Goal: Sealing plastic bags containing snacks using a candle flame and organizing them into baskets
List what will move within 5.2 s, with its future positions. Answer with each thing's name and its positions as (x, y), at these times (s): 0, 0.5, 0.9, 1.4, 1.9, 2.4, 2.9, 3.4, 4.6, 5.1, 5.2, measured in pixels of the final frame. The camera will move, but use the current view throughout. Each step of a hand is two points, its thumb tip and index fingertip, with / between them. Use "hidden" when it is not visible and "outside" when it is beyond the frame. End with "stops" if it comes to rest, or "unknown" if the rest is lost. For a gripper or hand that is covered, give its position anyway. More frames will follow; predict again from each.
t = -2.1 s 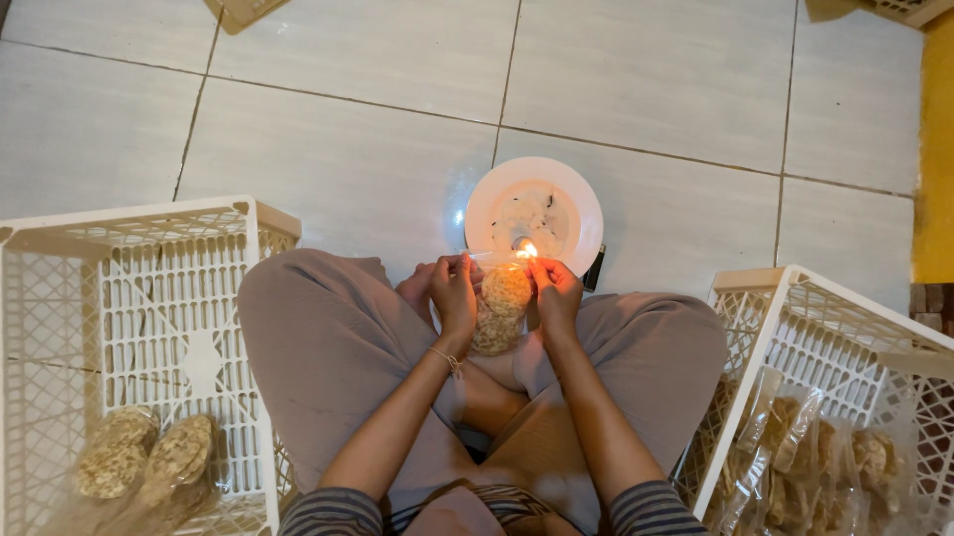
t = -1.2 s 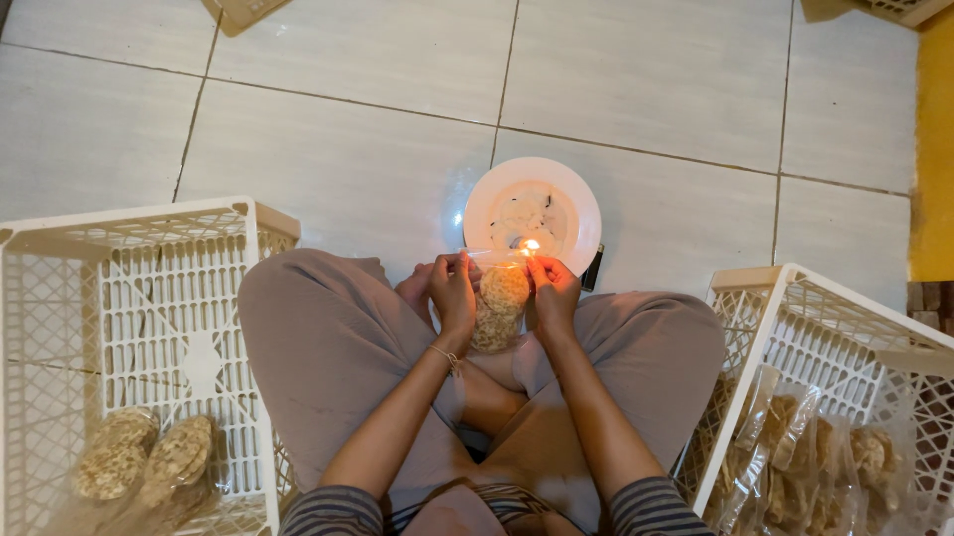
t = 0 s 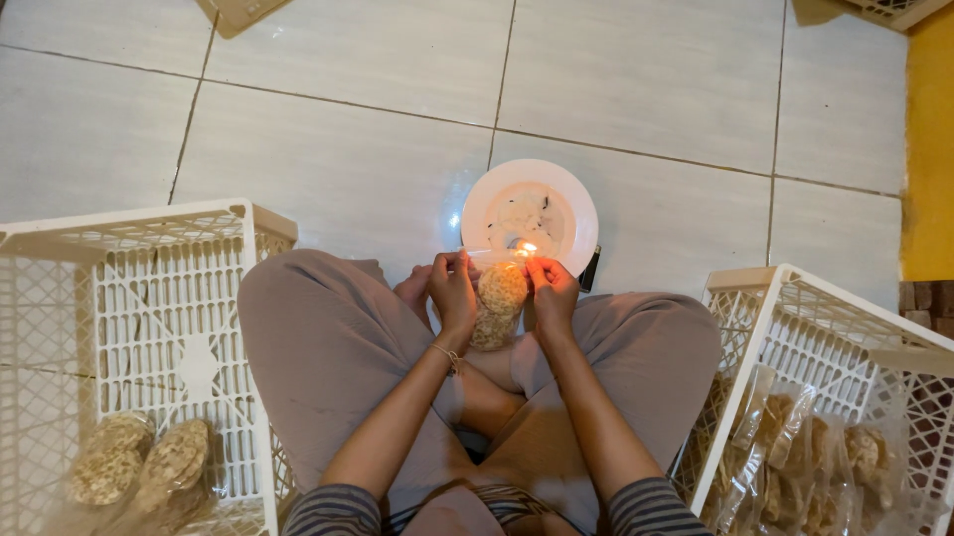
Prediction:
left hand: (456, 251)/(464, 261) (467, 251)/(473, 260) (471, 253)/(479, 263) (467, 257)/(474, 264) (473, 256)/(481, 264) (481, 258)/(487, 269) (490, 263)/(493, 272) (487, 262)/(491, 272) (477, 261)/(483, 270) stops
right hand: (530, 258)/(526, 262) (536, 260)/(532, 264) (543, 264)/(539, 267) (554, 269)/(551, 264) (564, 269)/(557, 267) (558, 280)/(561, 264) (541, 290)/(547, 270) (572, 285)/(571, 259) (551, 286)/(549, 286) (555, 279)/(545, 283) (555, 278)/(546, 281)

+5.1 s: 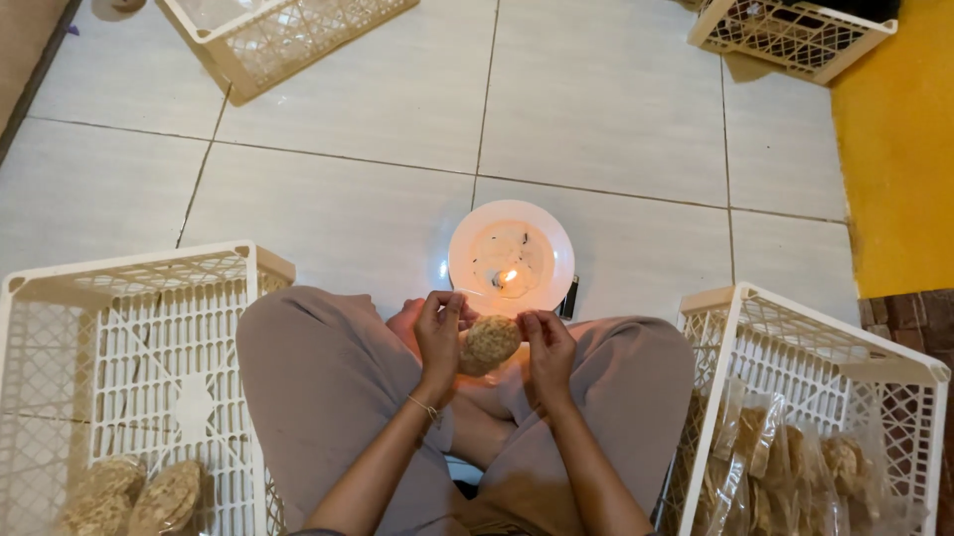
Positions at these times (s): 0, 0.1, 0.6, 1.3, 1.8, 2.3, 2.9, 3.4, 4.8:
clear plastic bag of snack chips: (489, 342) (491, 348) (497, 344) (491, 337) (491, 337) (496, 359) (518, 369) (517, 369) (497, 332)
left hand: (456, 295)/(462, 305) (457, 293)/(464, 303) (463, 291)/(470, 302) (463, 285)/(468, 295) (460, 287)/(465, 297) (463, 305)/(470, 318) (471, 311)/(479, 318) (472, 312)/(477, 315) (464, 284)/(470, 291)
right hand: (532, 313)/(524, 316) (532, 311)/(524, 315) (532, 303)/(523, 309) (524, 296)/(518, 302) (523, 293)/(516, 299) (531, 312)/(522, 318) (553, 318)/(544, 315) (555, 311)/(544, 313) (538, 305)/(528, 307)

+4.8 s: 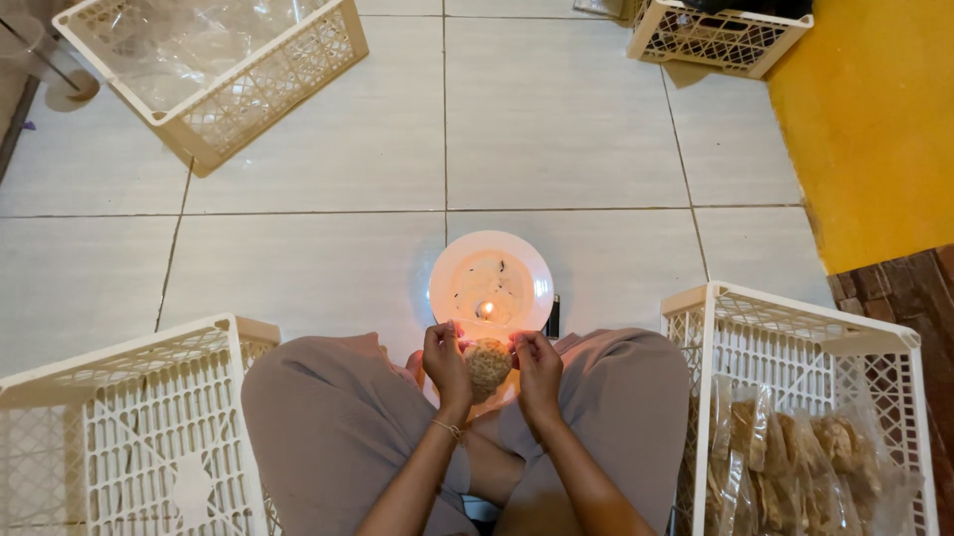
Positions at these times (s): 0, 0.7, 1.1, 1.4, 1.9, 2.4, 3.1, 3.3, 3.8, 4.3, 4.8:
right hand: (520, 334)/(511, 337) (526, 337)/(519, 340) (523, 331)/(515, 334) (516, 324)/(510, 327) (506, 321)/(500, 325) (504, 317)/(498, 322) (508, 315)/(503, 321) (509, 317)/(504, 321) (516, 317)/(513, 322) (521, 325)/(513, 332) (525, 342)/(518, 345)

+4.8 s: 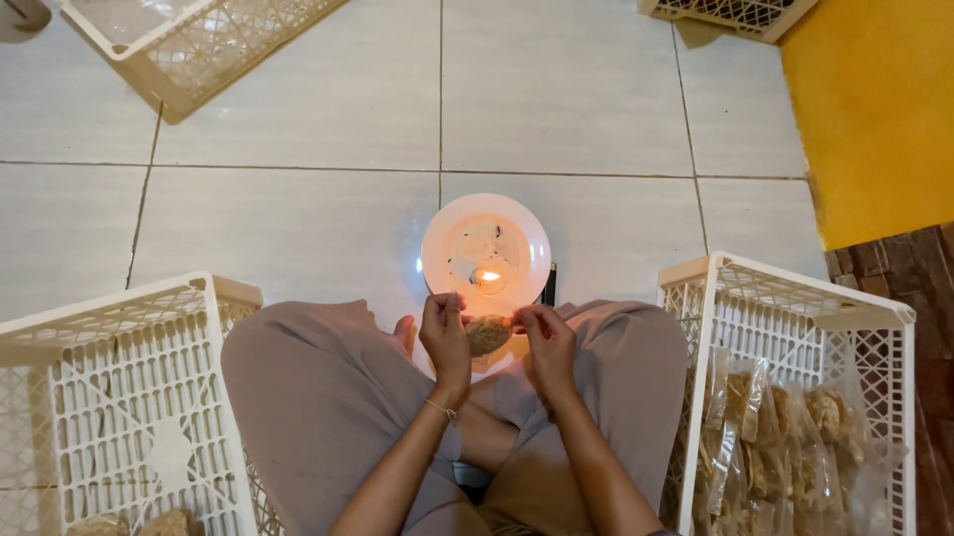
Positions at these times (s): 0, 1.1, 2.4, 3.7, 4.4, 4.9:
clear plastic bag of snack chips: (487, 335) (481, 340) (485, 345) (486, 354) (496, 350) (486, 347)
left hand: (452, 293)/(458, 301) (454, 299)/(459, 308) (461, 305)/(466, 316) (451, 312)/(459, 321) (472, 314)/(475, 316) (448, 301)/(455, 307)
right hand: (524, 309)/(516, 312) (509, 320)/(510, 311) (505, 323)/(501, 322) (507, 324)/(505, 317) (509, 315)/(509, 314) (520, 308)/(510, 314)

